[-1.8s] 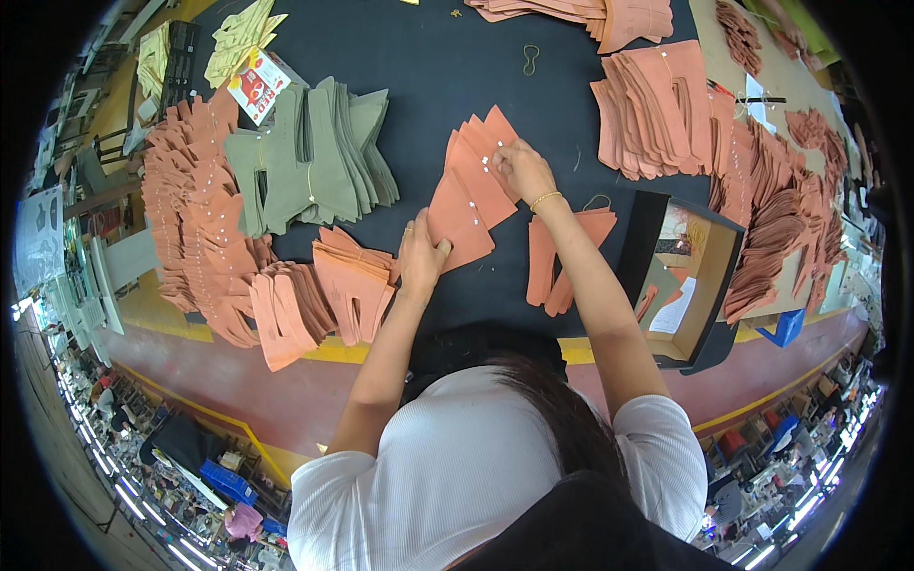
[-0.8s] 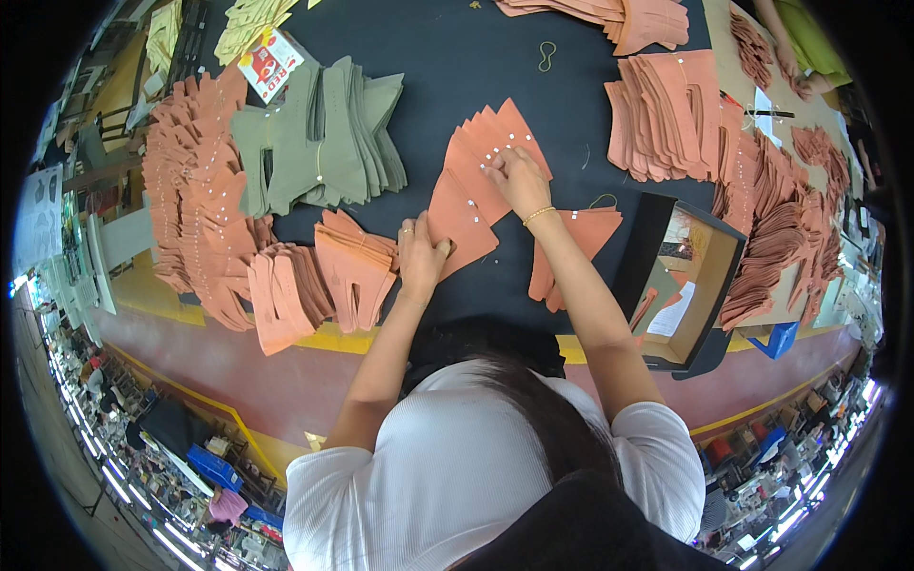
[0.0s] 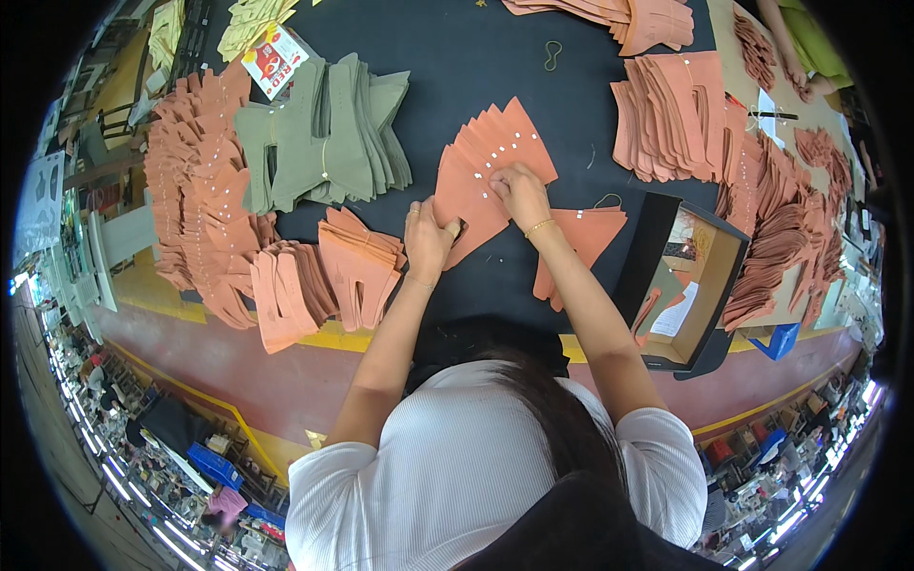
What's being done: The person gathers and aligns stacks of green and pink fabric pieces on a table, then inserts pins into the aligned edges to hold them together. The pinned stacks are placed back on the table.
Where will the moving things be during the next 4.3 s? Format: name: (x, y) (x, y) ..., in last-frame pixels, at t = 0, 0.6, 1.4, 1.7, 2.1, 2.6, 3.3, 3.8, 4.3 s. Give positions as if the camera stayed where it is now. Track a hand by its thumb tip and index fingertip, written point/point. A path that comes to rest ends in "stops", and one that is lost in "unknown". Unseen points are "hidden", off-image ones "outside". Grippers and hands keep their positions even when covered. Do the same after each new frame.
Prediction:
stack of pink fabric pieces: (583, 243) (583, 243) (583, 243) (583, 243) (583, 243) (583, 243) (585, 254) (586, 267) (589, 267)
yellow rubber band: (607, 200) (607, 200) (607, 200) (607, 200) (607, 200) (607, 200) (602, 199) (602, 183) (581, 102)
left hand: (455, 220)/(428, 197) (452, 228)/(427, 205) (455, 227)/(433, 205) (450, 232)/(429, 213) (448, 236)/(424, 216) (446, 238)/(416, 209) (563, 263)/(537, 227) (537, 253)/(530, 222) (536, 250)/(526, 229)
right hand: (497, 183)/(500, 182) (494, 186)/(496, 181) (495, 182)/(497, 183) (495, 182)/(496, 182) (490, 189)/(492, 186) (507, 194)/(507, 183) (612, 189)/(607, 181) (614, 186)/(617, 181) (583, 194)/(579, 184)

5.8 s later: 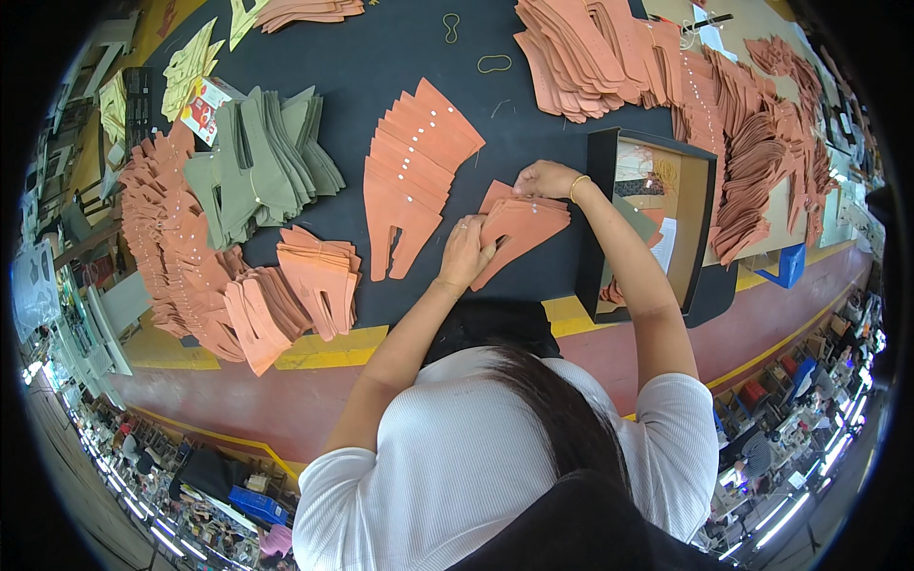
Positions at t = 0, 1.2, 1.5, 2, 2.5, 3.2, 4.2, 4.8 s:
stack of pink fabric pieces: (514, 224) (520, 184) (513, 189) (514, 188) (508, 192) (520, 182) (517, 185) (512, 187)
left hand: (491, 243)/(485, 217) (505, 207)/(496, 178) (494, 205)/(478, 183) (486, 208)/(472, 187) (482, 220)/(464, 199) (487, 199)/(478, 172) (481, 217)/(480, 189) (477, 224)/(466, 195)
right hand: (522, 191)/(522, 194) (528, 153)/(532, 145) (527, 156)/(532, 144) (534, 158)/(538, 151) (536, 164)/(537, 160) (537, 162)/(542, 161) (533, 171)/(540, 166) (533, 171)/(538, 165)

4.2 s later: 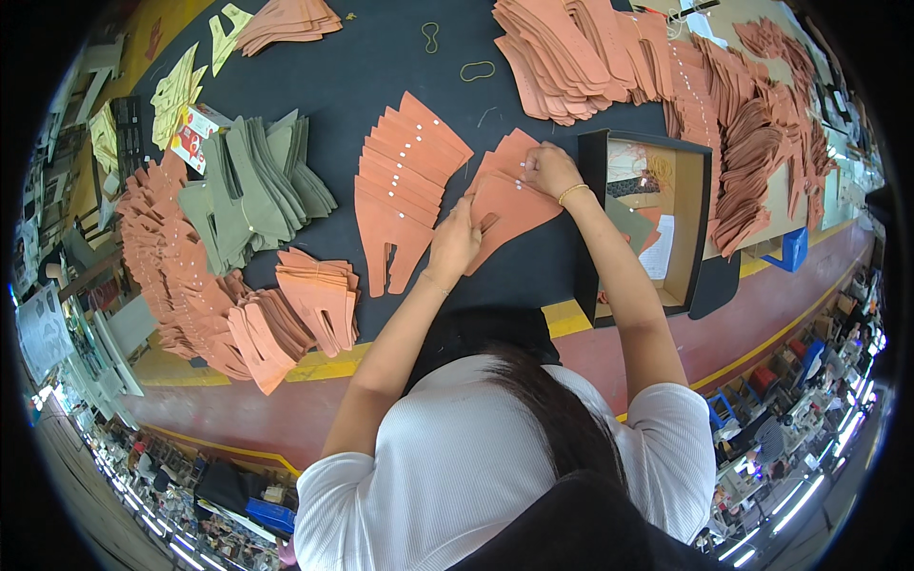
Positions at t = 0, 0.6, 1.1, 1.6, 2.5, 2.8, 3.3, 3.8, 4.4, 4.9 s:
left hand: (475, 227)/(472, 199) (471, 235)/(459, 206) (469, 244)/(470, 224) (469, 227)/(465, 199) (472, 235)/(476, 221) (468, 238)/(461, 223) (470, 236)/(463, 217) (462, 231)/(457, 209) (457, 237)/(449, 207) (452, 245)/(445, 214)
right hand: (525, 176)/(532, 171) (525, 176)/(530, 170) (515, 194)/(520, 194) (528, 183)/(528, 180) (519, 188)/(517, 184) (519, 185)/(519, 186) (516, 183)/(523, 183) (516, 184)/(520, 179) (518, 191)/(519, 185) (525, 202)/(526, 191)

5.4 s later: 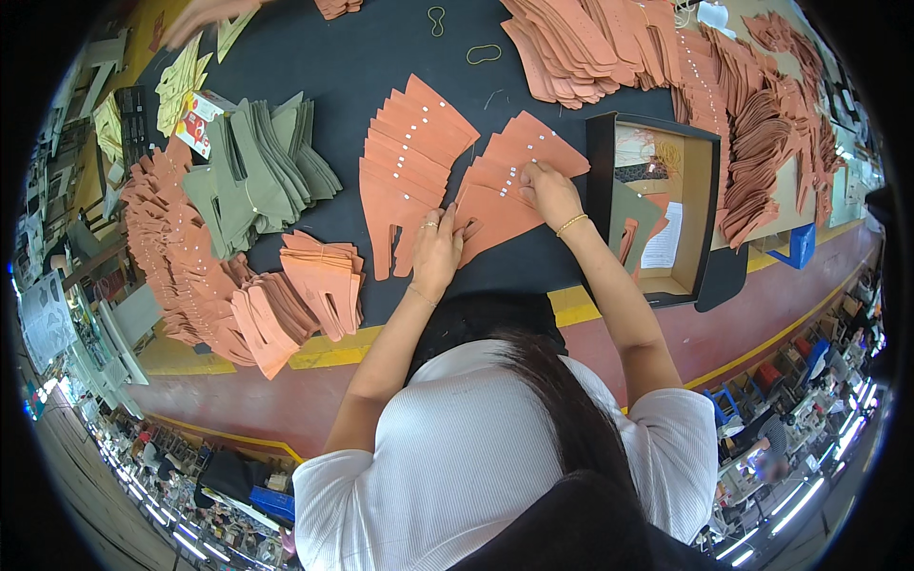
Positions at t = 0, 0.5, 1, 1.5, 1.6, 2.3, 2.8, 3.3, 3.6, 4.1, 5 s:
stack of pink fabric pieces: (507, 183) (504, 187) (501, 189) (496, 202) (493, 204) (497, 206) (496, 205) (492, 208) (492, 209) (495, 206) (470, 203)
left hand: (458, 229)/(451, 204) (451, 226)/(446, 209) (448, 230)/(446, 211) (406, 235)/(391, 214) (389, 231)/(368, 213) (390, 205)/(382, 201) (393, 207)/(385, 203) (395, 208)/(388, 200) stops
right hand: (524, 192)/(530, 181) (518, 193)/(527, 186) (519, 193)/(525, 185) (514, 208)/(520, 201) (507, 218)/(514, 206) (505, 225)/(513, 208) (509, 228)/(514, 206) (508, 229)/(512, 205) (507, 229)/(512, 206) (507, 230)/(511, 206) (436, 182)/(439, 177)

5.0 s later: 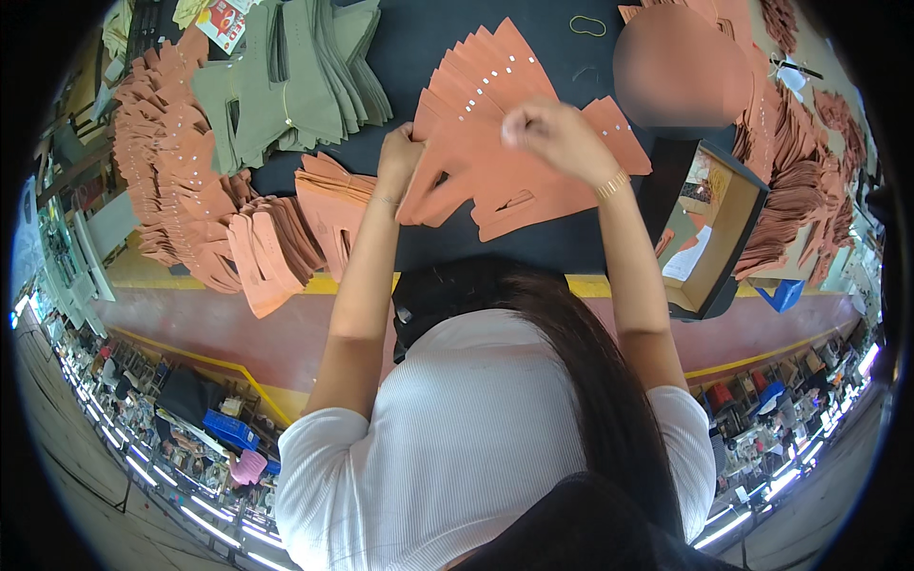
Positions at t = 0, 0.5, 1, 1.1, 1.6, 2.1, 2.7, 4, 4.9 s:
single pink fabric piece: hidden (465, 116) (462, 99) (470, 96) outside (554, 14) stops
right hand: (512, 140)/(515, 136) (501, 82)/(507, 83) (517, 100)/(525, 98) (532, 87)/(540, 84) (586, 0)/outside (627, 123)/(625, 118) (560, 185)/(570, 175) stops

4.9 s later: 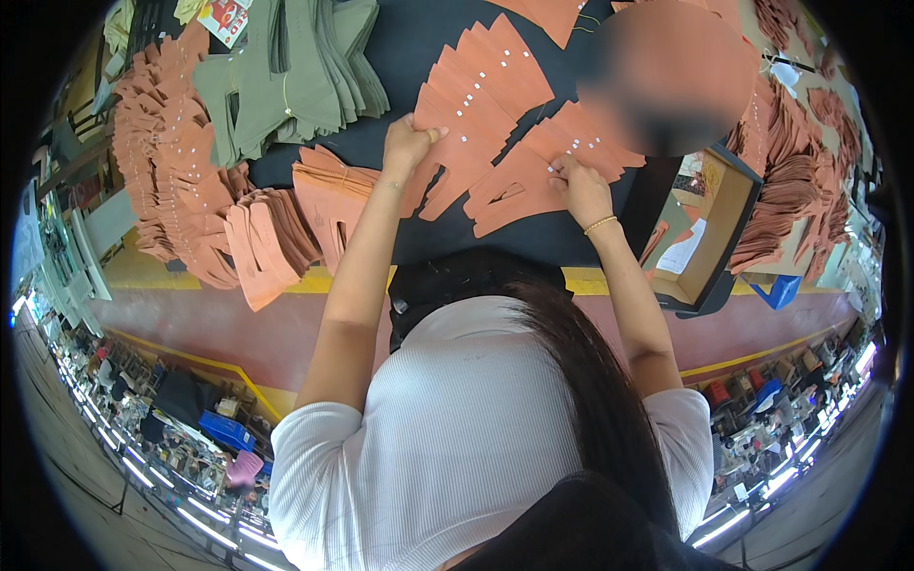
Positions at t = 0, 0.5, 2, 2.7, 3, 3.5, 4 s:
stack of pink fabric pieces: (471, 111) (472, 111) (469, 109) (462, 138) (474, 111) stops
single pink fabric piece: hidden hidden (447, 151) (491, 51) outside (547, 8) (547, 8)
left hand: (445, 130)/(436, 122) (446, 129)/(437, 120) (412, 135)/(414, 123) (422, 129)/(419, 120) stops
right hand: (553, 181)/(558, 170) (553, 181)/(558, 169) (467, 125)/(474, 118) (552, 51)/(565, 48) outside (572, 151)/(578, 148) (564, 173)/(570, 164)

